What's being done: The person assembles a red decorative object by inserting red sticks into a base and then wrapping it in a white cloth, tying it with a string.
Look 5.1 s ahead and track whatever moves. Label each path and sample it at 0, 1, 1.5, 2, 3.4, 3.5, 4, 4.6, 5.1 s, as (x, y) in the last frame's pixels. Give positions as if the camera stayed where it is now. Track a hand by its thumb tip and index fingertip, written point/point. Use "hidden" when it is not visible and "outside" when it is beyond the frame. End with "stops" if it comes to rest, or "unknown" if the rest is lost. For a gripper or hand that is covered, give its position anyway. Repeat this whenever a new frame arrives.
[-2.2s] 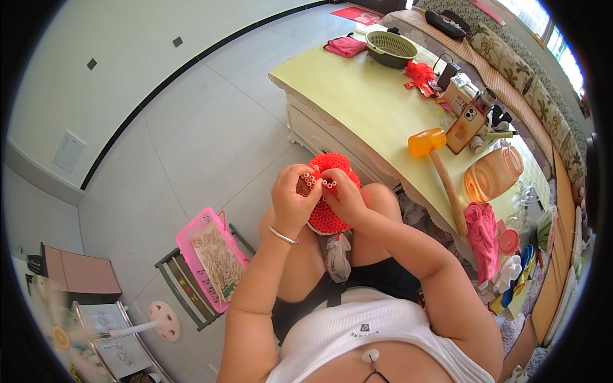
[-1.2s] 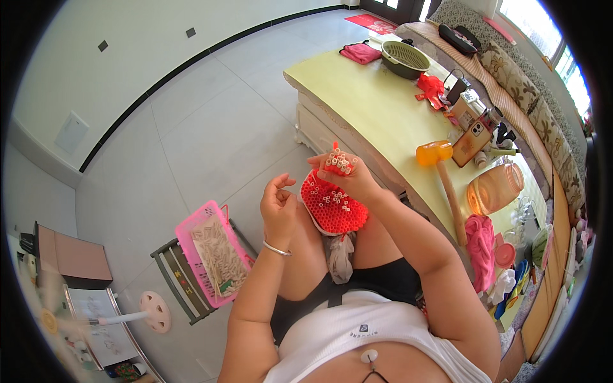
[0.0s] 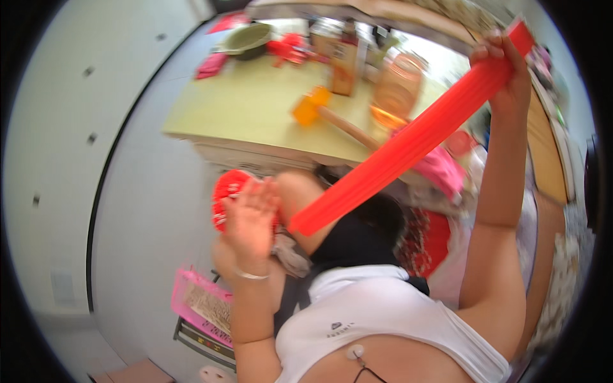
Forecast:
large wrapped bundle of red tubes: (233, 196) (233, 196) (233, 196) (250, 212) (248, 221) (247, 221) (235, 223) (235, 223) (244, 221)
bunch of white-tipped red sticks: (417, 136) (423, 256) (429, 255) hidden hidden hidden hidden hidden hidden
bunch of white-tipped red sticks: hidden hidden hidden hidden (234, 205) (234, 204) (210, 195) (225, 179) (211, 183)
left hand: (221, 199)/(254, 178) (233, 214)/(242, 204) (201, 219)/(201, 211) (231, 202)/(230, 186) (236, 207)/(231, 197) (237, 205)/(232, 195) (214, 193)/(209, 186) (191, 198)/(187, 187) (223, 198)/(222, 184)
right hand: (506, 43)/(502, 43) (412, 257)/(411, 247) (447, 255)/(448, 250) (373, 218)/(376, 213) (238, 202)/(235, 200) (236, 202)/(233, 198) (208, 196)/(202, 183) (219, 193)/(208, 188) (202, 195)/(188, 180)

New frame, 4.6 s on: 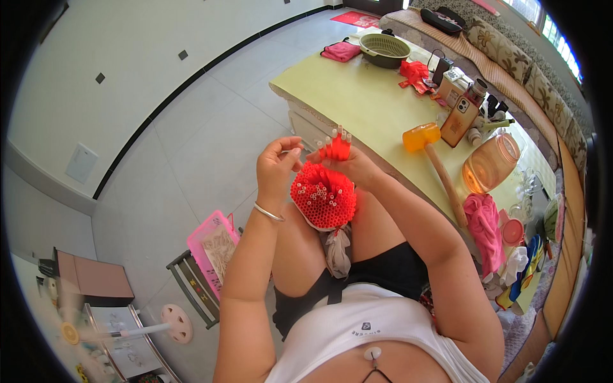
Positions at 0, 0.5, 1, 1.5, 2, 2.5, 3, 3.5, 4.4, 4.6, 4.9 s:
large wrapped bundle of red tubes: (324, 195) (330, 199) (330, 186) (351, 183) (330, 191) (329, 191) (324, 193) stops
bunch of white-tipped red sticks: (335, 153) (332, 150) (351, 137) (395, 106) (494, 146) (397, 182) (356, 167) (342, 146) (358, 144) (348, 145) (347, 147)
left hand: (298, 151)/(298, 139) (322, 169)/(329, 156) (342, 190)/(342, 185) outside (325, 197)/(330, 188) (318, 189)/(321, 188) (299, 123)/(308, 116) (286, 154)/(287, 145) (302, 170)/(301, 168) (288, 116)/(291, 109) (289, 99)/(292, 80)
right hand: (323, 162)/(315, 153) (318, 155)/(311, 135) unknown

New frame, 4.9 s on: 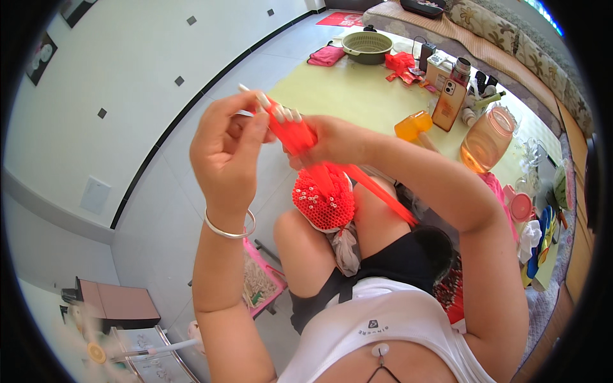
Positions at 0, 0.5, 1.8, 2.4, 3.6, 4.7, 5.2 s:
bunch of white-tipped red sticks: (321, 151) hidden (456, 279) (451, 298) hidden hidden hidden
bunch of white-tipped red sticks: hidden hidden hidden hidden hidden (317, 179) (313, 192)
left hand: (256, 119)/(257, 102) (258, 189)/(261, 185) (296, 209)/(299, 208) (299, 224)/(300, 222) (320, 198)/(321, 194) (308, 180)/(310, 172) (312, 199)/(312, 185)

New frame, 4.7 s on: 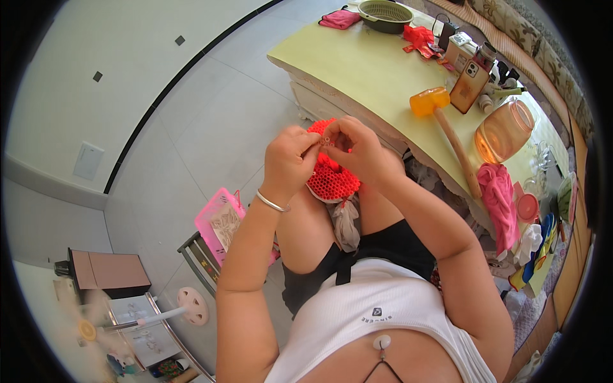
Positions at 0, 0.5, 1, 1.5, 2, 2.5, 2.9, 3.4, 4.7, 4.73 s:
large wrapped bundle of red tubes: (331, 174) (328, 174) (329, 165) (325, 152) (323, 160) (323, 160) (326, 160) (330, 164) stops
bunch of white-tipped red sticks: (326, 144) (320, 158) (326, 168) (326, 171) (337, 168) (341, 165) (344, 160) (322, 150) (346, 146) (346, 147)
left hand: (316, 144)/(319, 136) (318, 166)/(319, 150) (329, 170)/(330, 161) (331, 169)/(332, 161) (304, 179)/(305, 172) (312, 169)/(309, 158) (316, 161)/(315, 157) (299, 143)/(303, 136) (315, 137)/(319, 129) (310, 135)/(314, 126)
right hand: (327, 151)/(328, 137) (330, 163)/(326, 141) (336, 153)/(328, 149) (326, 174)/(323, 157) (318, 169)/(317, 162) (323, 166)/(320, 161) (326, 160)/(323, 155) (307, 156)/(301, 140) (328, 158)/(325, 140) (328, 159)/(325, 141)

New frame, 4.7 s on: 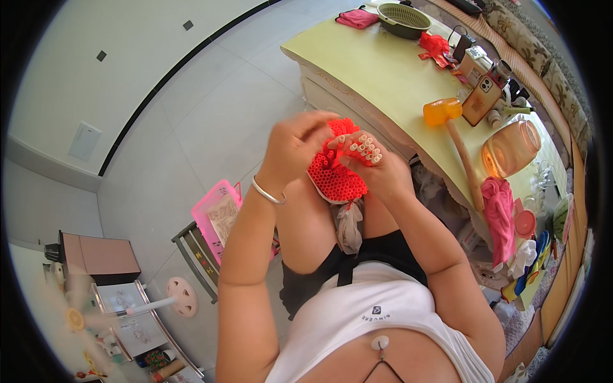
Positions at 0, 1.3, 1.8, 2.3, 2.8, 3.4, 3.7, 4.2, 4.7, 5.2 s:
bunch of white-tipped red sticks: (361, 149) (350, 136) (485, 90) (520, 200) (522, 253) (537, 287) (496, 269) (476, 275) (460, 288) (449, 284)
single red stick: hidden hidden hidden hidden (442, 220) (406, 201) (378, 178) (374, 178) (378, 179) (381, 177)
single red stick: hidden hidden hidden (422, 230) (426, 210) (415, 212) (405, 207) (398, 207) (401, 213) (399, 212)
left hand: (325, 133)/(329, 125) (293, 186)/(297, 179) (300, 200)/(305, 195) (315, 198)/(317, 181) (431, 226)/(462, 212) (408, 215)/(421, 196) (407, 208)/(408, 189) (402, 195)/(402, 186) stops
right hand: (341, 160)/(339, 141) (332, 147)/(332, 131) unknown

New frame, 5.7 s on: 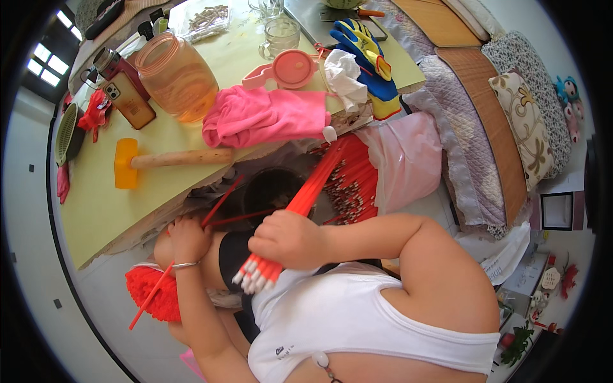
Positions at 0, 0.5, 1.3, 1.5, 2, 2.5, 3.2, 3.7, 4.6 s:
bunch of white-tipped red sticks: (299, 209) (323, 201) (358, 162) (354, 167) hidden hidden hidden hidden hidden
single red stick: (184, 249) (185, 250) (186, 253) (184, 255) (175, 274) (163, 314) outside (105, 377) hidden
single red stick: (235, 218) (234, 219) (230, 222) (229, 223) (237, 229) (212, 233) (112, 239) (60, 292) (115, 282)
left hand: (209, 228)/(197, 224) (208, 228)/(197, 223) (205, 228)/(197, 229) (201, 230)/(197, 231) (176, 279)/(175, 275) (163, 320)/(160, 313) outside/(110, 377) (95, 364)/(95, 353) outside
right hand: (269, 253)/(261, 245) (294, 237)/(287, 232) (366, 175)/(364, 171) (373, 166)/(371, 161) (331, 213)/(331, 210) (260, 184)/(257, 203) (36, 119)/(49, 162) (73, 349)/(85, 349) (98, 287)/(86, 284)

